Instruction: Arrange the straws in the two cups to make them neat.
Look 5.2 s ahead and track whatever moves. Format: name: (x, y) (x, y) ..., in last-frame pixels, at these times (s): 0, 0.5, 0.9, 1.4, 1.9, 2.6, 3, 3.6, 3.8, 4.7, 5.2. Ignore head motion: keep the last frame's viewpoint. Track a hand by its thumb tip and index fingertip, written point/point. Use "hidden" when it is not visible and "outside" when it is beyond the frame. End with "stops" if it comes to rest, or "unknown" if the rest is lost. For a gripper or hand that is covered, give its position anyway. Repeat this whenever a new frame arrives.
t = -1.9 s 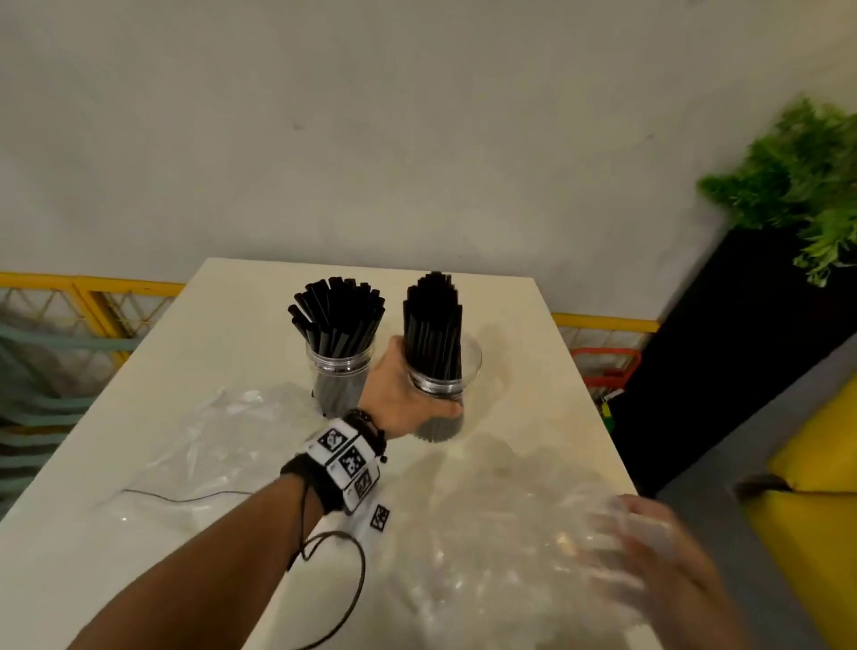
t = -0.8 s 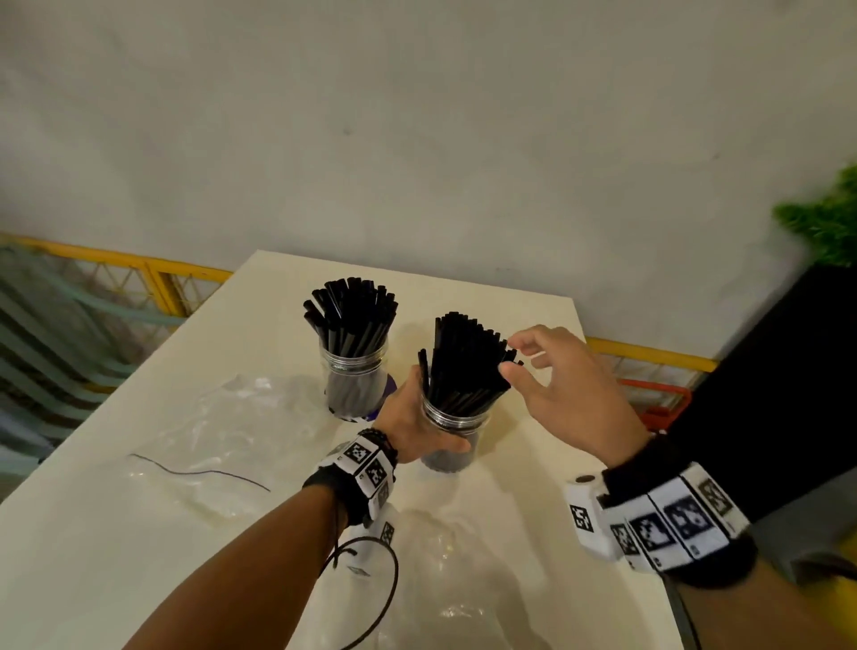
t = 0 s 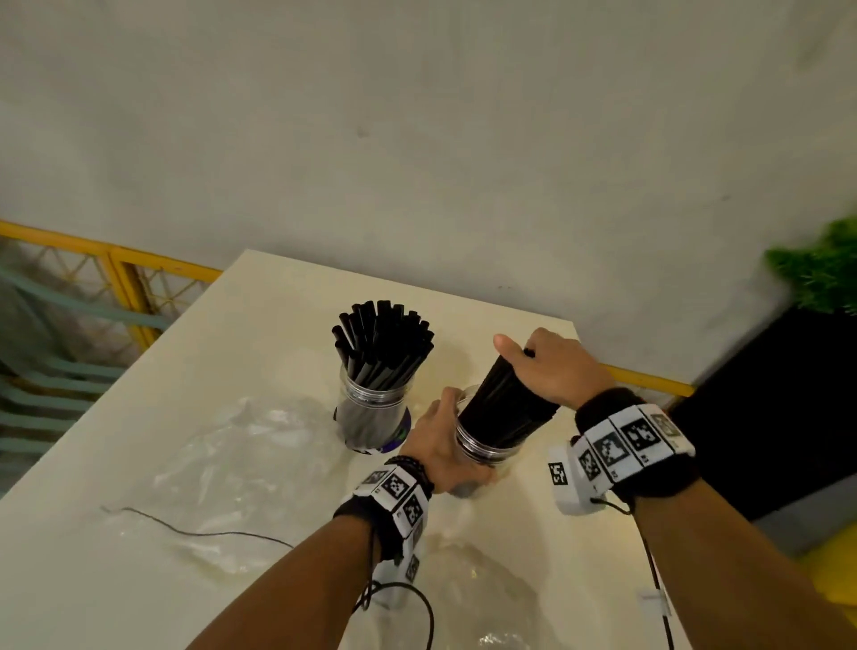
bunch of thin black straws: (506, 402) (492, 399) (491, 403) (493, 410) (498, 405) (494, 403) (511, 395) (490, 400) (507, 388) (498, 397) (490, 384)
left hand: (497, 472)/(465, 396) (497, 472)/(467, 402) (495, 471)/(468, 398) (494, 473)/(466, 397) (493, 469)/(467, 393) (493, 470)/(467, 395) (492, 468)/(466, 392) (491, 458)/(464, 386) (492, 459)/(467, 385) (492, 455)/(466, 385) (496, 461)/(469, 389)
right hand: (496, 338)/(527, 358) (466, 395)/(487, 338) (483, 369)/(506, 368) (493, 381)/(503, 366) (485, 371)/(487, 372) (486, 363)/(499, 360) (538, 305)/(545, 330) (487, 352)/(497, 357) (504, 321)/(514, 349) (492, 355)/(499, 369) (464, 379)/(488, 336)

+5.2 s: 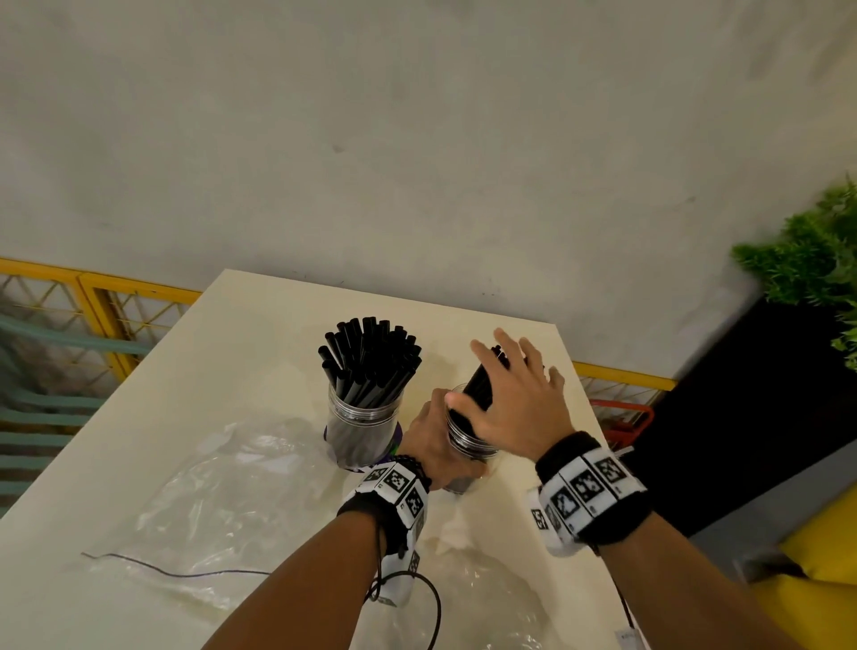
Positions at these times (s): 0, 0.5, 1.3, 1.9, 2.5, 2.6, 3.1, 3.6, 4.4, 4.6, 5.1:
bunch of thin black straws: (479, 395) (487, 405) (490, 381) stops
bunch of thick black straws: (370, 360) (370, 360) (370, 360) (344, 356) (373, 363) (360, 362) (370, 374) (361, 370) (382, 368) stops
left hand: (490, 471)/(459, 400) (486, 471)/(455, 396) (462, 459)/(445, 433) (382, 447)/(330, 366) (382, 428)/(346, 380) (382, 430)/(345, 382) (383, 436)/(347, 384) stops
right hand: (454, 392)/(475, 347) (477, 373)/(474, 373) (510, 327)/(504, 328) (308, 401)/(325, 321) (355, 289)/(398, 290) (314, 358)/(341, 295) (343, 345)/(347, 345) (325, 362)/(347, 340) (381, 283)/(385, 297) (338, 312)/(364, 295) (337, 334)/(345, 312)

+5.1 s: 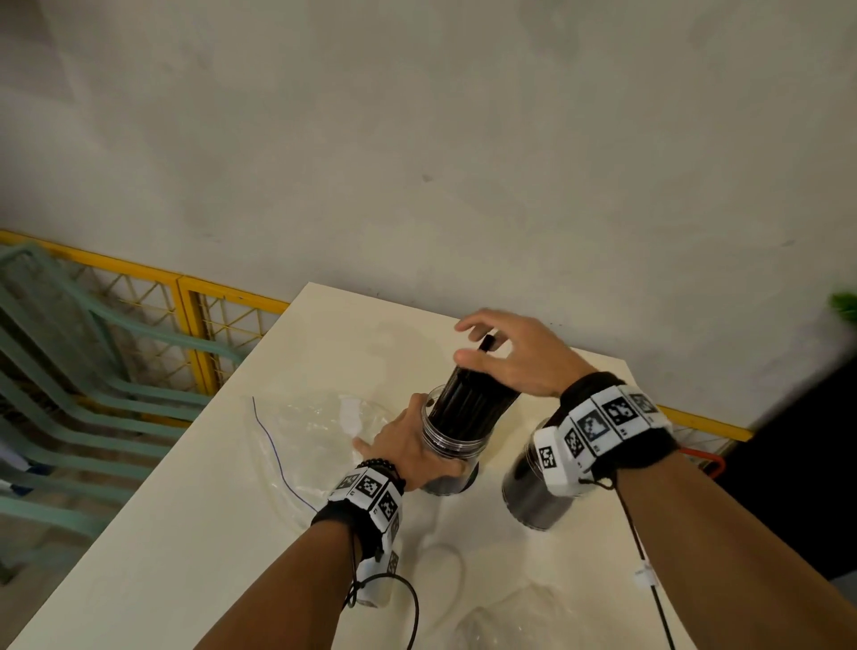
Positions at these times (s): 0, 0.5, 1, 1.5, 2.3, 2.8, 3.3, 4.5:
bunch of thick black straws: (474, 395) (455, 401) (447, 403) (458, 400) (474, 396) (459, 404) (459, 401) (478, 396)
left hand: (475, 465)/(438, 406) (475, 465)/(438, 412) (474, 463)/(435, 404) (473, 466)/(438, 407) (472, 465)/(436, 404) (474, 465)/(434, 407) (478, 461)/(437, 403) (399, 446)/(376, 411)
right hand: (452, 359)/(454, 338) (436, 379)/(450, 368) (445, 364)/(461, 360) (440, 337)/(449, 335) (482, 319)/(486, 349) (444, 383)/(447, 384) (452, 367)/(459, 359) (540, 590)/(518, 560)

